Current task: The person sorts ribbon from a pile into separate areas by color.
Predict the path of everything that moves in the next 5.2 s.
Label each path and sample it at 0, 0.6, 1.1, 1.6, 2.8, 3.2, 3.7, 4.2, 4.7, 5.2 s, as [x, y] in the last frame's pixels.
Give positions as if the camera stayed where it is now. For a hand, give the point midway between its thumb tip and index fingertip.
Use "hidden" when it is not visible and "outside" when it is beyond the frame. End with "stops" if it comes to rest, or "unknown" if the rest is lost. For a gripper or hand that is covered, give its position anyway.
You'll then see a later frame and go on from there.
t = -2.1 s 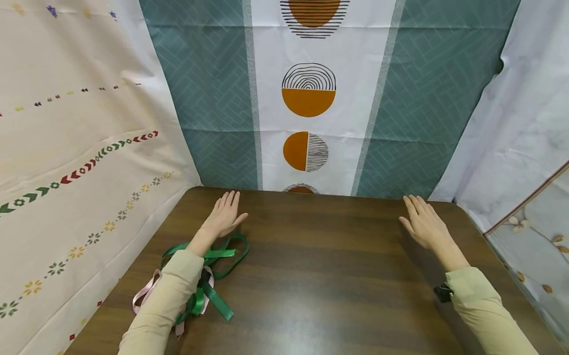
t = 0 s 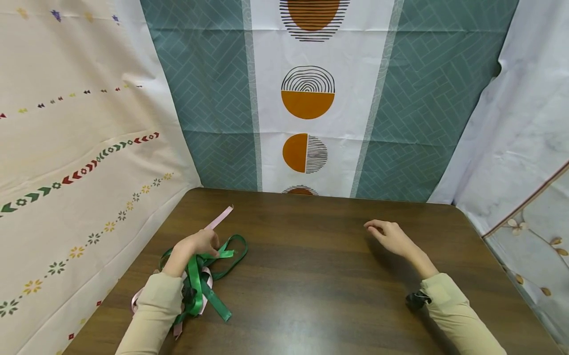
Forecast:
bright green satin ribbon: [195, 275] [200, 272] [239, 266] [257, 256] [282, 216] [294, 210] [308, 206] [331, 204] [344, 208] [339, 214]
left hand: [215, 254] [222, 243] [274, 237] [306, 232] [252, 225] [231, 226] [205, 219] [219, 212] [238, 206] [236, 209]
right hand: [365, 228] [338, 235] [313, 230] [313, 230] [386, 196] [402, 192] [423, 196] [439, 200] [447, 209] [439, 218]

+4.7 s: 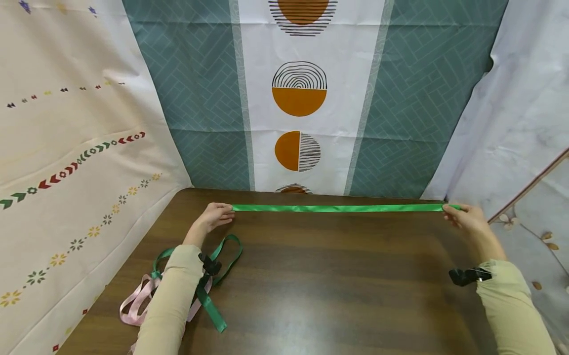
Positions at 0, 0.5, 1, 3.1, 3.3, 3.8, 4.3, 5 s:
bright green satin ribbon: [338, 208] [333, 214] [325, 218] stops
dark green satin ribbon: [240, 245] [240, 245] [240, 245] [239, 250] [240, 249] [265, 252] [287, 256] [301, 243]
left hand: [229, 207] [227, 210] [223, 210] [228, 245] [239, 241] [270, 243] [288, 245] [268, 246]
right hand: [441, 206] [433, 215] [426, 220] [378, 215] [357, 219] [309, 229] [293, 248] [333, 239]

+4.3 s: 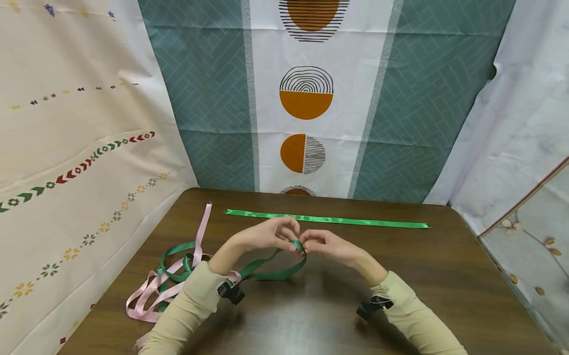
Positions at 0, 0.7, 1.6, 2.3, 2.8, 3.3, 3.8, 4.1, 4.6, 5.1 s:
dark green satin ribbon: [300, 248] [309, 239] [312, 228] [320, 230] [322, 228] [323, 224] stops
left hand: [294, 244] [274, 245] [232, 228] [238, 226] [240, 223] [239, 220] [236, 219] stops
right hand: [298, 248] [337, 239] [386, 229] [397, 234] [400, 234] [402, 235] [404, 233] [404, 233] [404, 230] [401, 222]

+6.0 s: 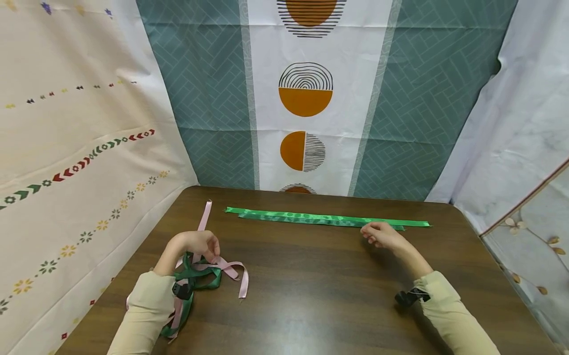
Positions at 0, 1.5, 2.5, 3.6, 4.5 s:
dark green satin ribbon: [211, 274] [225, 265] [253, 246] [295, 236] [313, 234]
left hand: [212, 260] [220, 262] [251, 248] [241, 249] [234, 230]
right hand: [360, 230] [266, 280] [252, 253] [343, 233] [385, 239]

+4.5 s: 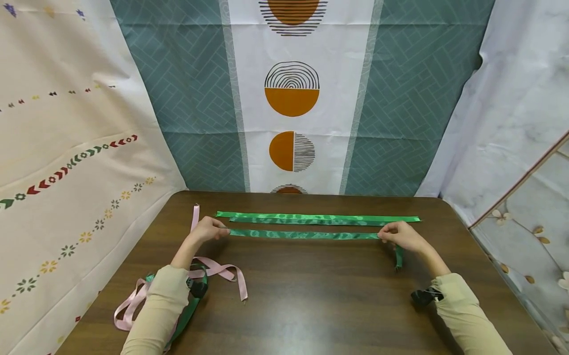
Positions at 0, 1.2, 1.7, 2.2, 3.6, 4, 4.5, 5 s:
dark green satin ribbon: [188, 315] [188, 315] [188, 315] [188, 315] [196, 299] [202, 281] [223, 300] [237, 285]
left hand: [224, 234] [224, 227] [223, 227] [219, 233] [196, 277] [194, 284] [213, 298] [215, 289]
right hand: [377, 236] [397, 231] [407, 230] [368, 221] [276, 269] [254, 277] [223, 296] [249, 285]

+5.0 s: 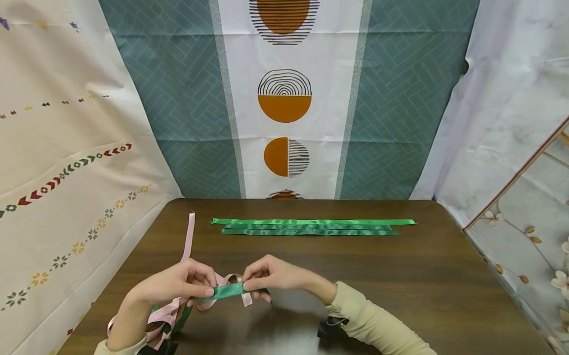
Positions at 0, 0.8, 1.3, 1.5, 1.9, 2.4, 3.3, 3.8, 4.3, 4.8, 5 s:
dark green satin ribbon: [229, 291] [271, 248] [284, 245] [287, 245] [297, 247] [305, 243] [307, 238] stops
left hand: [208, 295] [220, 261] [216, 255] [213, 255] [211, 251] [214, 245] [212, 240] [208, 236] [184, 241] [182, 254] [179, 258]
right hand: [243, 291] [318, 242] [346, 238] [355, 239] [375, 246] [390, 244] [401, 239] [401, 236] [399, 234] [383, 229] [372, 231]

